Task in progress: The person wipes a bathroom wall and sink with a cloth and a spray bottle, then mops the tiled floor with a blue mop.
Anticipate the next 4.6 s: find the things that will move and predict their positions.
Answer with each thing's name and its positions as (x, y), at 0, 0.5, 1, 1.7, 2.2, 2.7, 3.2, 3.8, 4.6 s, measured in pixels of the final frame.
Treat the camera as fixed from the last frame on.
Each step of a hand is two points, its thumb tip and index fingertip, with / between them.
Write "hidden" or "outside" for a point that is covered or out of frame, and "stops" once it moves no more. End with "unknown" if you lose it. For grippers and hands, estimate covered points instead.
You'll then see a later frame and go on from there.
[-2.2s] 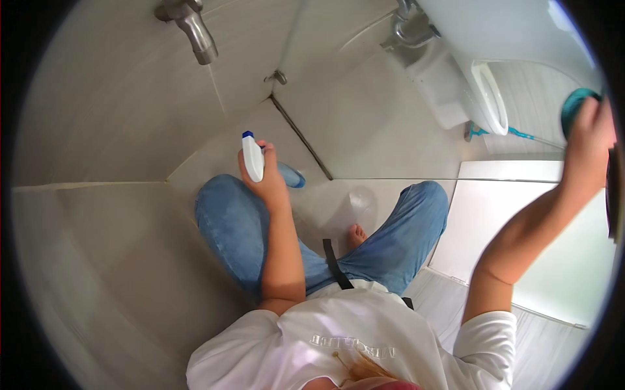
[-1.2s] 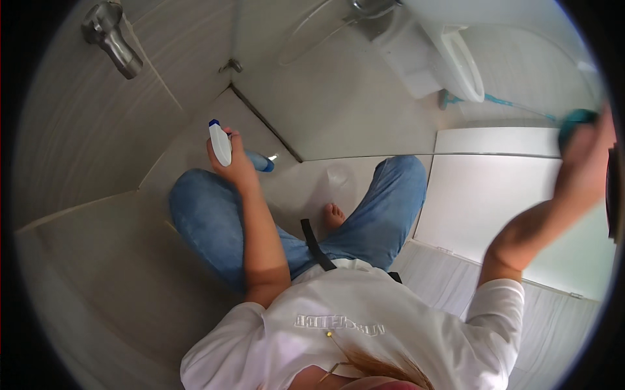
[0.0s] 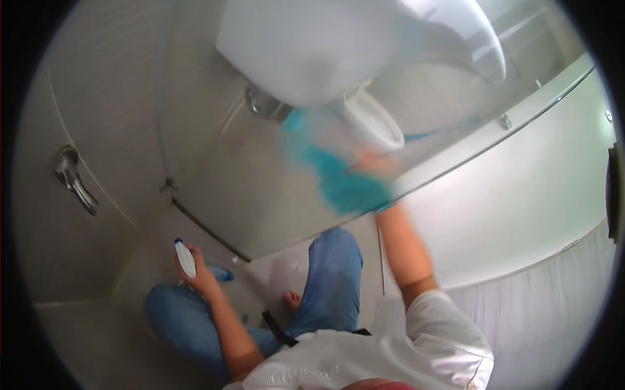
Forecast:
blue spray bottle with white trigger head: (190, 263) (190, 259) (207, 266) (210, 272) (216, 269) (224, 274) (212, 289) (203, 291) (198, 269)
teal cleaning cloth: (337, 171) (419, 63) (290, 8) (362, 66) (265, 222) (232, 215) (198, 185) (242, 235) (289, 272)
left hand: (195, 250)/(189, 249) (194, 252)/(187, 248) (210, 258)/(205, 258) (215, 265)/(210, 265) (220, 260)/(215, 259) (229, 264)/(223, 262) (216, 276)/(210, 275) (207, 279)/(201, 278) (203, 259)/(196, 258)
right hand: (367, 145)/(348, 114) (433, 58)/(433, 19) outside (342, 52)/(308, 34) (267, 189)/(254, 184) (228, 205)/(222, 206) (191, 173)/(184, 174) (236, 226)/(234, 232) (277, 261)/(274, 267)

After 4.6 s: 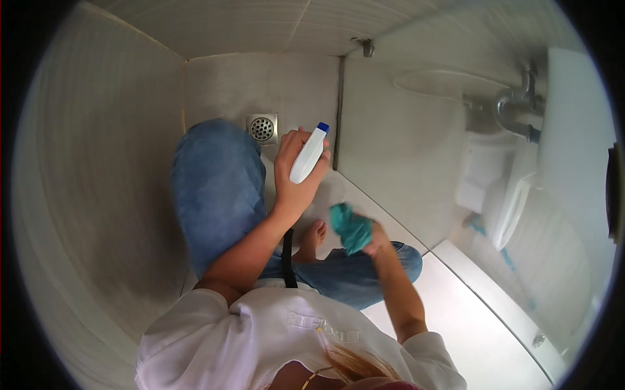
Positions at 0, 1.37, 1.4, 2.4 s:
blue spray bottle with white trigger head: (307, 158) (244, 125) (247, 124) (253, 126)
teal cleaning cloth: (350, 229) (342, 217) (352, 219) (518, 365)
left hand: (324, 155)/(320, 146) (264, 112)/(259, 101) (264, 113)/(260, 101) (268, 123)/(265, 110)
right hand: (355, 211)/(345, 209) (347, 210)/(345, 204) (358, 213)/(355, 204) (520, 368)/(531, 348)

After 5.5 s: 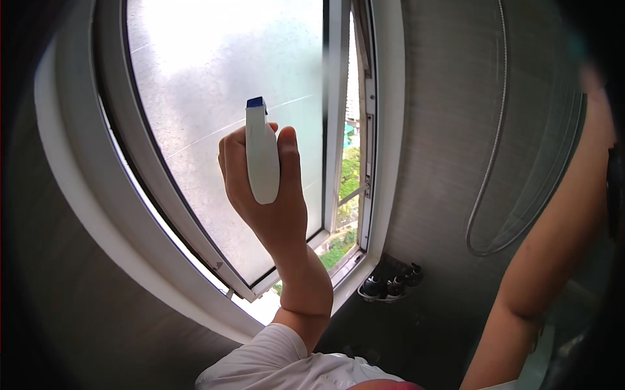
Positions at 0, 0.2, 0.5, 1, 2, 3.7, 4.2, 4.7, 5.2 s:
blue spray bottle with white trigger head: (262, 161) (244, 104) (269, 106) (283, 322) (190, 373) (225, 371) (223, 380) (225, 379) (232, 370)
teal cleaning cloth: hidden (533, 5) outside outside outside (307, 233) (227, 217) (272, 286) (318, 256)
left hand: (288, 128)/(271, 135) (279, 72)/(248, 101) (289, 98)/(266, 111) (309, 305)/(297, 298) (212, 389)/(210, 371) outside outside outside outside

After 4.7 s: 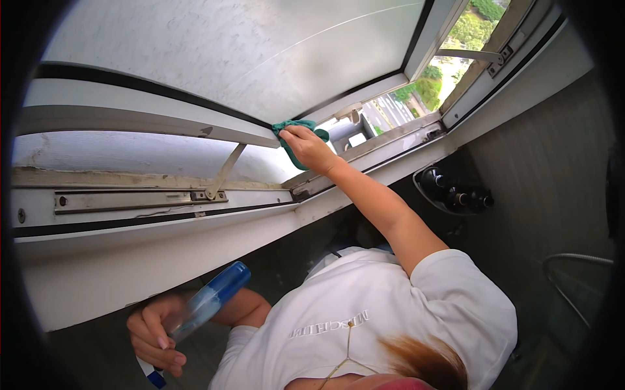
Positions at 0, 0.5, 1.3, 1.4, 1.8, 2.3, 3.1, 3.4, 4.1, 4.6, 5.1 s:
blue spray bottle with white trigger head: (195, 315) (199, 313) (203, 309) (202, 311) (201, 309) (206, 310) (202, 310) (194, 310) (213, 298) (212, 299) (209, 292)
teal cleaning cloth: (296, 135) (369, 106) (367, 106) (371, 113) (314, 129) (324, 151) (354, 222) (395, 196) (424, 181) (412, 199) (474, 204)
left hand: (179, 373)/(178, 365) (188, 366)/(187, 362) (185, 357)/(194, 362) (186, 359)/(195, 364) (186, 357)/(194, 361) (172, 351)/(194, 358) (177, 368)/(181, 363) (172, 367)/(170, 356) (189, 360)/(189, 354) (191, 359)/(189, 352) (184, 351)/(182, 341)
right hand: (288, 142)/(278, 132) (339, 110)/(337, 106) (366, 102)/(360, 93) (370, 98)/(361, 90) (319, 114)/(313, 107) (327, 132)/(325, 129) (361, 222)/(351, 199) (400, 211)/(400, 192) (417, 193)/(431, 180) (416, 209)/(420, 192) (472, 219)/(477, 201)

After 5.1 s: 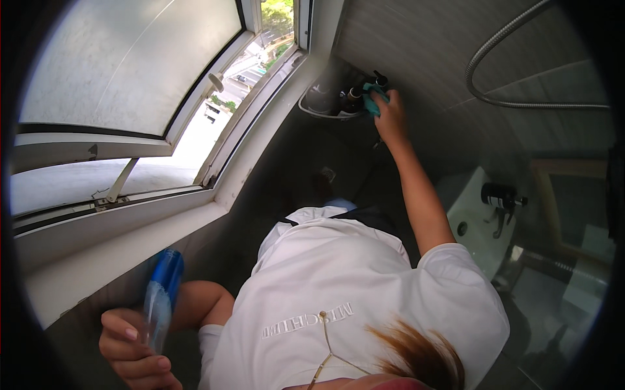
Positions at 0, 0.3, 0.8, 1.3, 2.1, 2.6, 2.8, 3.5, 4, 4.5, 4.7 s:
blue spray bottle with white trigger head: (159, 307) (160, 305) (161, 305) (164, 306) (203, 288) (219, 234) (224, 203) (244, 171) (225, 195) (236, 188) (231, 190)
teal cleaning cloth: (372, 98) (385, 106) (383, 92) (364, 97) (331, 132) (299, 129) (354, 134) (313, 130) (341, 124) (312, 132) (379, 128)
left hand: (178, 387)/(166, 375) (177, 387)/(164, 374) (178, 384)/(165, 372) (187, 385)/(178, 373) (224, 352)/(216, 344) (238, 294)/(232, 274) (240, 260)/(235, 239) (260, 215)/(255, 200) (240, 246)/(235, 226) (245, 244)/(242, 223) (243, 240)/(240, 219)
right hand: (380, 113)/(372, 94) (385, 115)/(390, 97) (387, 104)/(388, 88) (367, 97)/(374, 89) (335, 129)/(347, 123) (306, 128)/(308, 123) (361, 127)/(361, 124) (321, 123)/(317, 123) (344, 120)/(341, 118) (322, 126)/(320, 123) (377, 128)/(379, 123)

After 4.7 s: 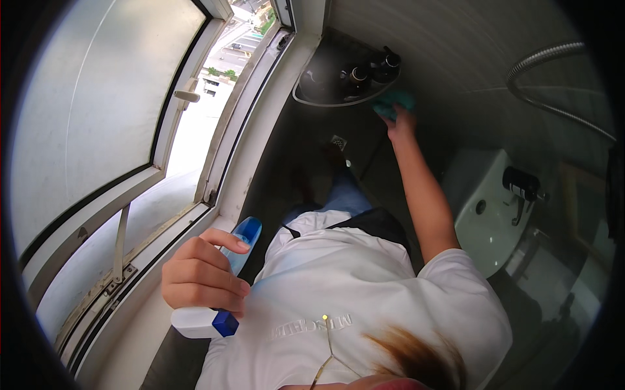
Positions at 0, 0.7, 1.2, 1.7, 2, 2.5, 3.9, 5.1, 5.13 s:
blue spray bottle with white trigger head: (228, 268) (243, 249) (261, 246) (244, 306) (241, 320) (256, 337) (245, 325) (374, 322) (382, 325)
teal cleaning cloth: (392, 104) (370, 108) (349, 119) (326, 131) (287, 117) (249, 163) (326, 159) (425, 322) (428, 321)
left hand: (255, 322)/(246, 302) (280, 301)/(267, 281) (308, 276)/(290, 266) (282, 305)/(270, 295) (268, 321)/(262, 309) (274, 338)/(275, 328) (267, 326)/(262, 319) (371, 326)/(377, 320) (379, 329)/(385, 323)
right hand: (389, 105)/(391, 98) (383, 95)/(376, 91) (352, 87)/(344, 82) (336, 125)/(327, 120) (292, 117)/(290, 94) (249, 176)/(247, 152) (316, 146)/(315, 130) (439, 323)/(436, 321) (443, 323)/(439, 320)

